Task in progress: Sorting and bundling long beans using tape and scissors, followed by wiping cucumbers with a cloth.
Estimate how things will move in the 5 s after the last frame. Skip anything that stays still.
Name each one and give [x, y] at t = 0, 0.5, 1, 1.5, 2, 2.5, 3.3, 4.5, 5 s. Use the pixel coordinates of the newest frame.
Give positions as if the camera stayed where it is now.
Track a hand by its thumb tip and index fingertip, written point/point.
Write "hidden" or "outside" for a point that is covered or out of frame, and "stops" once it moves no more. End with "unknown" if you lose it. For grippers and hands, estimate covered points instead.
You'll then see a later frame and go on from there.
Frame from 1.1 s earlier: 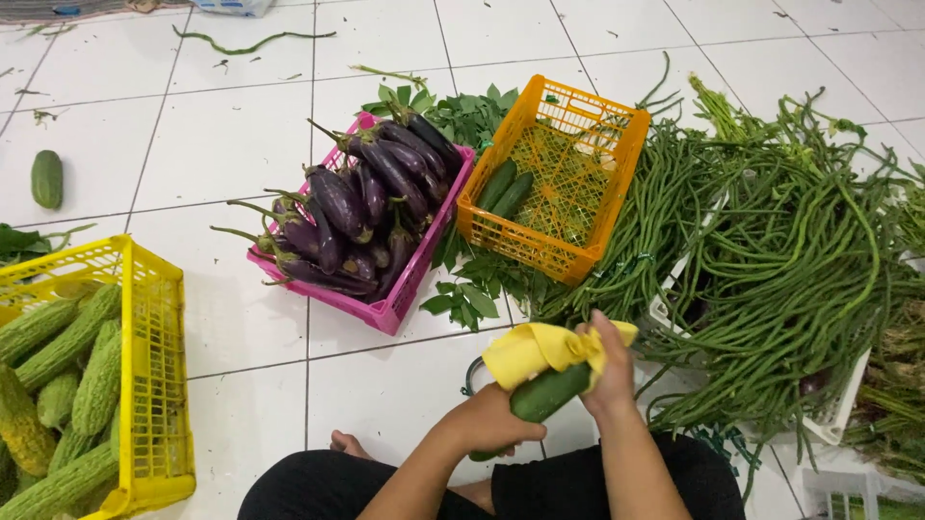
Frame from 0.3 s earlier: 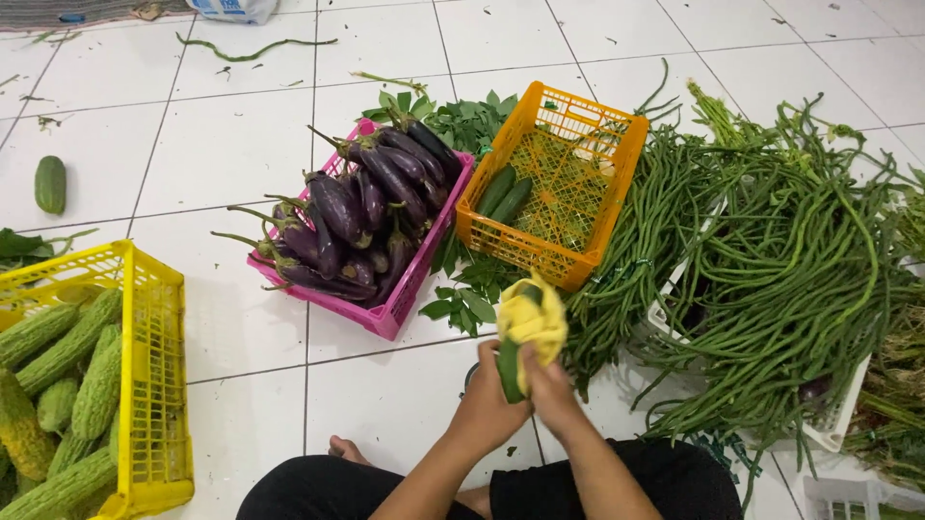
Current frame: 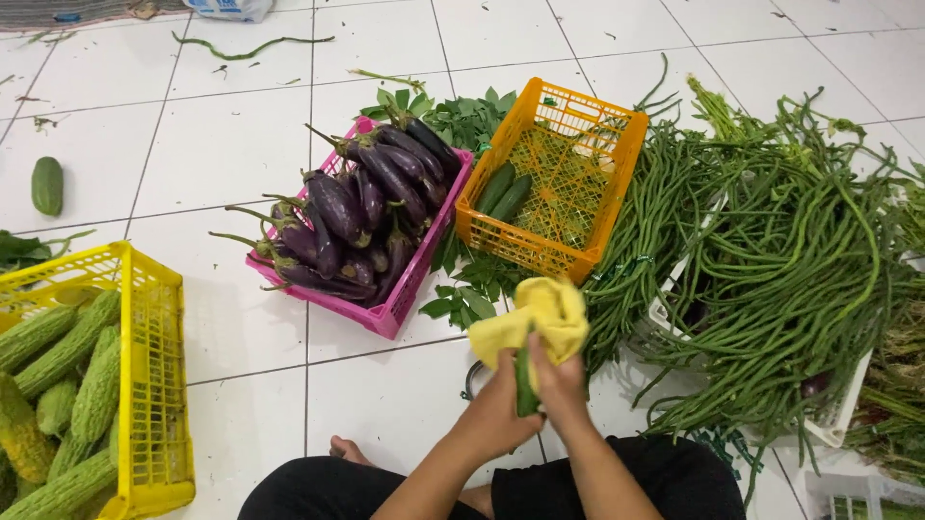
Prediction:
green cucumber: [526, 381] [511, 330] [496, 352] [562, 338] [581, 353] [585, 368] outside [771, 514] [583, 422]
yellow cloth: [538, 319] [580, 326] [519, 364] [587, 338] [610, 324] [616, 334] [570, 475] outside [669, 468]
left hand: [535, 417]/[523, 362] [516, 342]/[462, 294] [509, 341]/[483, 320] [561, 379]/[517, 321] [579, 400]/[550, 369] [579, 415]/[545, 383] outside/[480, 475] outside outside/[262, 487]
right hand: [539, 344]/[538, 330] [583, 316]/[584, 318] [524, 369]/[505, 353] [614, 342]/[576, 318] [651, 346]/[619, 321] [659, 353]/[640, 328] [584, 488]/[583, 445] outside [663, 503]/[695, 434]

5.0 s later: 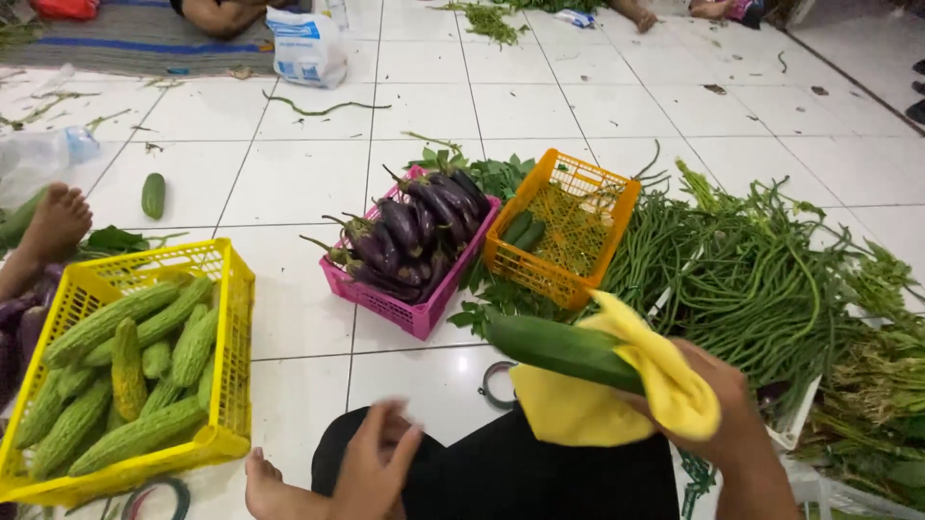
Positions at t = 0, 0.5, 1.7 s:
green cucumber: [571, 351] [536, 311] [470, 284]
yellow cloth: [629, 378] [565, 275] [522, 281]
left hand: [316, 445]/[315, 421] [531, 336]/[510, 326] [460, 286]/[432, 275]
right hand: [625, 403]/[646, 354] [573, 252]/[574, 249] [533, 258]/[531, 264]

